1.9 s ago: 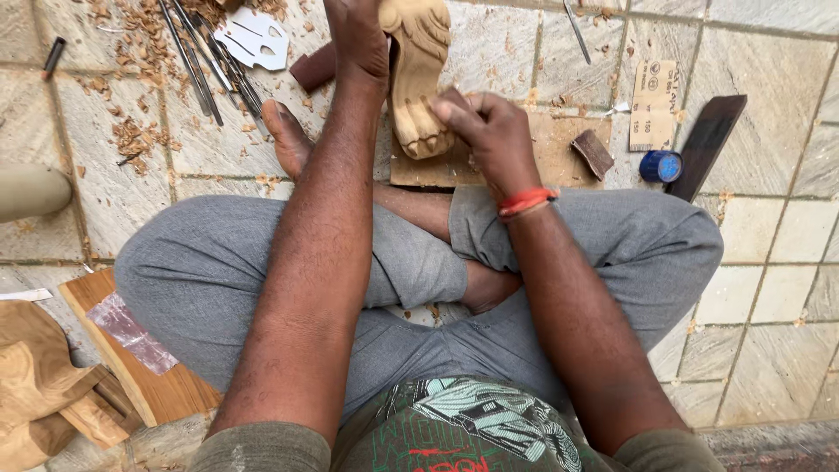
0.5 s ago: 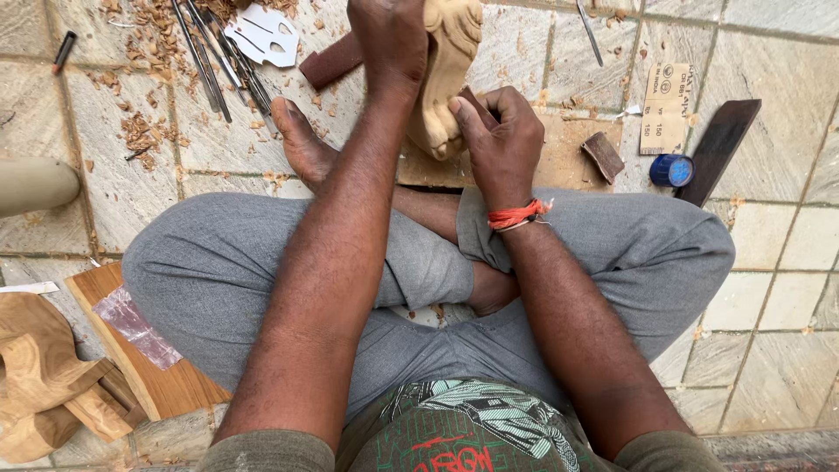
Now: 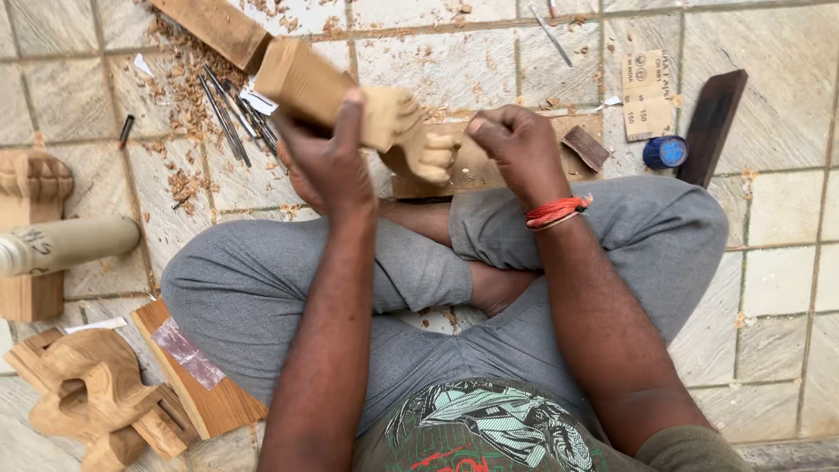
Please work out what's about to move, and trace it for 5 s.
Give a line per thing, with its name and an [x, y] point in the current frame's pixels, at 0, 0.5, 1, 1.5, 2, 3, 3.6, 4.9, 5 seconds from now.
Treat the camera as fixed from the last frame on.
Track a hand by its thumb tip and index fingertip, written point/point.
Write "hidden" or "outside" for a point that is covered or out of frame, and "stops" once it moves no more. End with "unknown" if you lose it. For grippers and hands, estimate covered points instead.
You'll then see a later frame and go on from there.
carved wooden lion-paw leg: [367, 115] [406, 189] [402, 195] [378, 182] [384, 178] stops
left hand: [355, 95]/[299, 83] [376, 196]/[310, 166] [377, 199]/[305, 172] [324, 178]/[292, 157] [327, 163]/[310, 168] [318, 158]/[307, 164] [320, 159]/[307, 167] [338, 158]/[321, 165] [339, 160]/[321, 165]
right hand: [472, 122]/[477, 125] [455, 167]/[458, 169] [444, 164]/[443, 171] [457, 159]/[453, 140] [426, 158]/[441, 121] [431, 178]/[438, 119] [445, 171]/[434, 116] [457, 155]/[434, 132] [454, 157]/[435, 140]

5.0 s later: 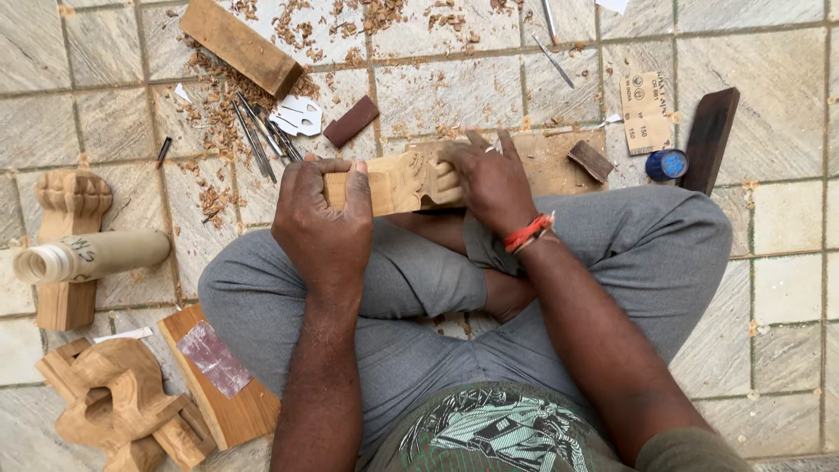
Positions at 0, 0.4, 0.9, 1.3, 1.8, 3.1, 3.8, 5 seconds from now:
carved wooden lion-paw leg: [397, 182] [404, 189] [413, 196] [378, 167] [383, 132] [383, 131] [386, 134] [389, 127]
small folded piece of brown sandpaper: hidden hidden hidden hidden [450, 189] [447, 195] [459, 173] [461, 171]
left hand: [358, 169]/[343, 173] [371, 170]/[356, 172] [396, 188]/[383, 187] [349, 120]/[271, 81] [309, 64]/[324, 49] [298, 75]/[320, 54] [310, 83]/[327, 63] [309, 64]/[336, 49]
right hand: [463, 173]/[444, 158] [462, 170]/[449, 160] [486, 185]/[466, 169] [480, 176]/[468, 162] [450, 188]/[441, 179] [451, 188]/[435, 185] [456, 170]/[456, 167] [449, 168]/[465, 174]

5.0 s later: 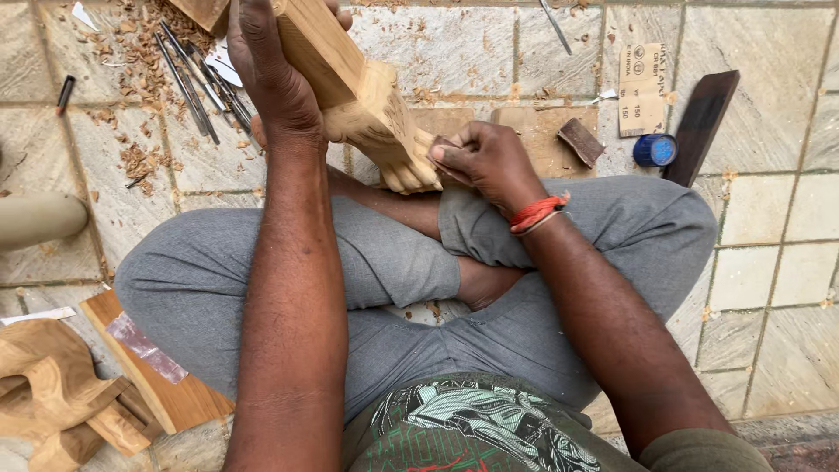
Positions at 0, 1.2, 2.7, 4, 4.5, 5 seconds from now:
carved wooden lion-paw leg: [364, 102] [361, 100] [368, 101] [409, 190] [395, 189] [408, 192]
small folded piece of brown sandpaper: [443, 152] [431, 147] [440, 136] [451, 111] [445, 121] [444, 108]
left hand: [257, 8]/outside [263, 7]/outside [269, 8]/outside [365, 202]/[326, 197] [349, 192]/[311, 188] [365, 194]/[330, 183]
right hand: [430, 148]/[446, 155] [425, 155]/[448, 156] [431, 139]/[446, 147] [444, 117]/[451, 123] [442, 111]/[447, 123] [440, 110]/[445, 121]

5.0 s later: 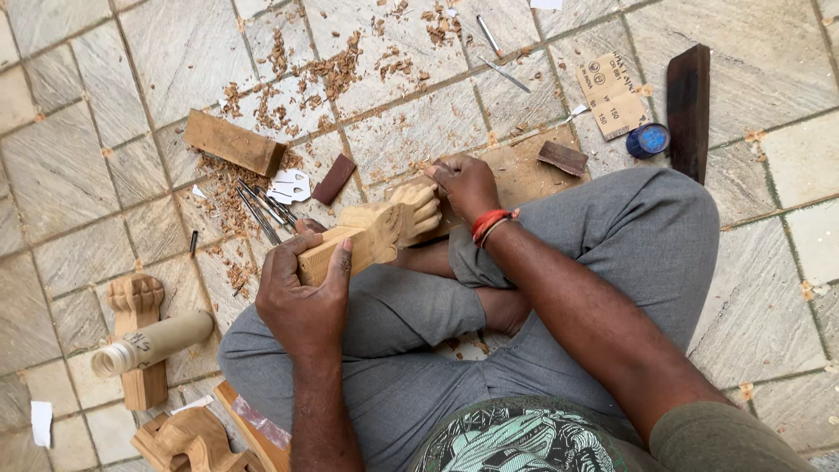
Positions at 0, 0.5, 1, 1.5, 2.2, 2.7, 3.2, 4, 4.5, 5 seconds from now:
carved wooden lion-paw leg: [375, 232] [369, 222] [374, 227] [369, 234] [352, 203] [352, 179] [378, 152] [388, 144] [373, 139] [373, 138]
small folded piece of brown sandpaper: [433, 166] [432, 157] [446, 174] [445, 187] [443, 172] [429, 177] [416, 195] [465, 194] [452, 172] [430, 197]
left hand: [342, 240]/[314, 237] [343, 240]/[314, 233] [344, 246]/[316, 237] [341, 247]/[313, 235] [329, 205]/[264, 202] [303, 164]/[322, 152] [372, 146]/[372, 137] [386, 134]/[359, 145] [349, 134]/[333, 136] [421, 201]/[426, 192]
right hand: [428, 168]/[438, 175] [429, 170]/[443, 182] [436, 173]/[444, 183] [435, 177]/[450, 187] [438, 181]/[451, 188] [432, 185]/[427, 172] [415, 206]/[411, 193] [466, 194]/[464, 181] [460, 172]/[452, 157] [448, 197]/[451, 183]

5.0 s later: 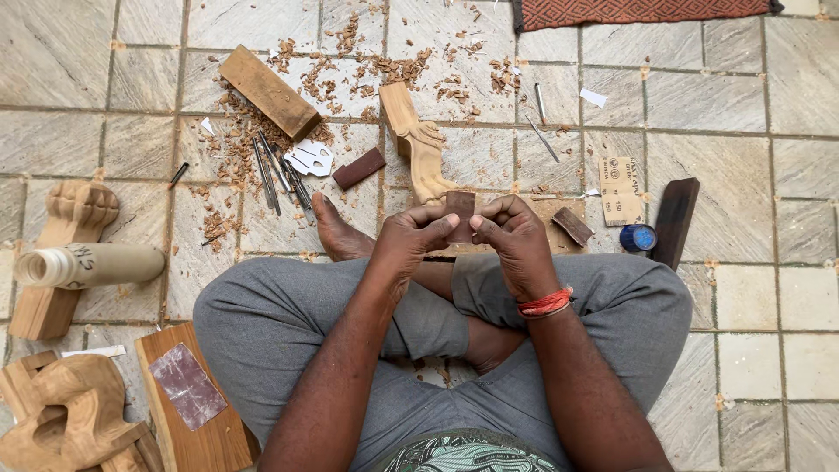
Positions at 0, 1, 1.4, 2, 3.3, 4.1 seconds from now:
small folded piece of brown sandpaper: [460, 215] [461, 207] [457, 203] [452, 192] [453, 193] [455, 198]
left hand: [455, 215]/[456, 209] [456, 206]/[459, 204] [443, 139]/[384, 142] stops
right hand: [477, 220]/[482, 210] [475, 222]/[476, 206] [458, 212]/[466, 205] [454, 206]/[460, 210] [455, 199]/[455, 192] [456, 197]/[457, 193]

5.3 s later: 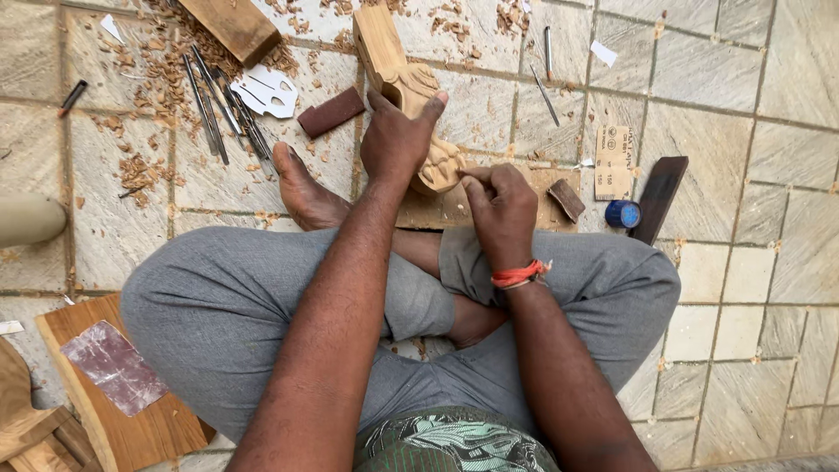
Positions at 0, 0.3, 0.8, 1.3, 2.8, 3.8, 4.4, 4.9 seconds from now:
small folded piece of brown sandpaper: [463, 173] [464, 173] [450, 156] [492, 123] hidden hidden hidden hidden
thin metal needle file: [544, 94] [544, 94] [544, 94] [544, 94] [544, 94] [529, 123] [490, 197] [491, 186]
left hand: [441, 90]/[360, 83] [439, 89]/[359, 85] [438, 89]/[358, 86] [435, 82]/[354, 83] [434, 140]/[383, 127] [437, 139]/[395, 133] [430, 137]/[398, 143] [433, 135]/[393, 137]
right hand: [462, 165]/[466, 160] [458, 161]/[463, 158] [459, 160]/[463, 160] [491, 129]/[491, 133] [540, 113]/[549, 115] [520, 134]/[533, 123] [488, 204]/[482, 186] [480, 188]/[483, 180]

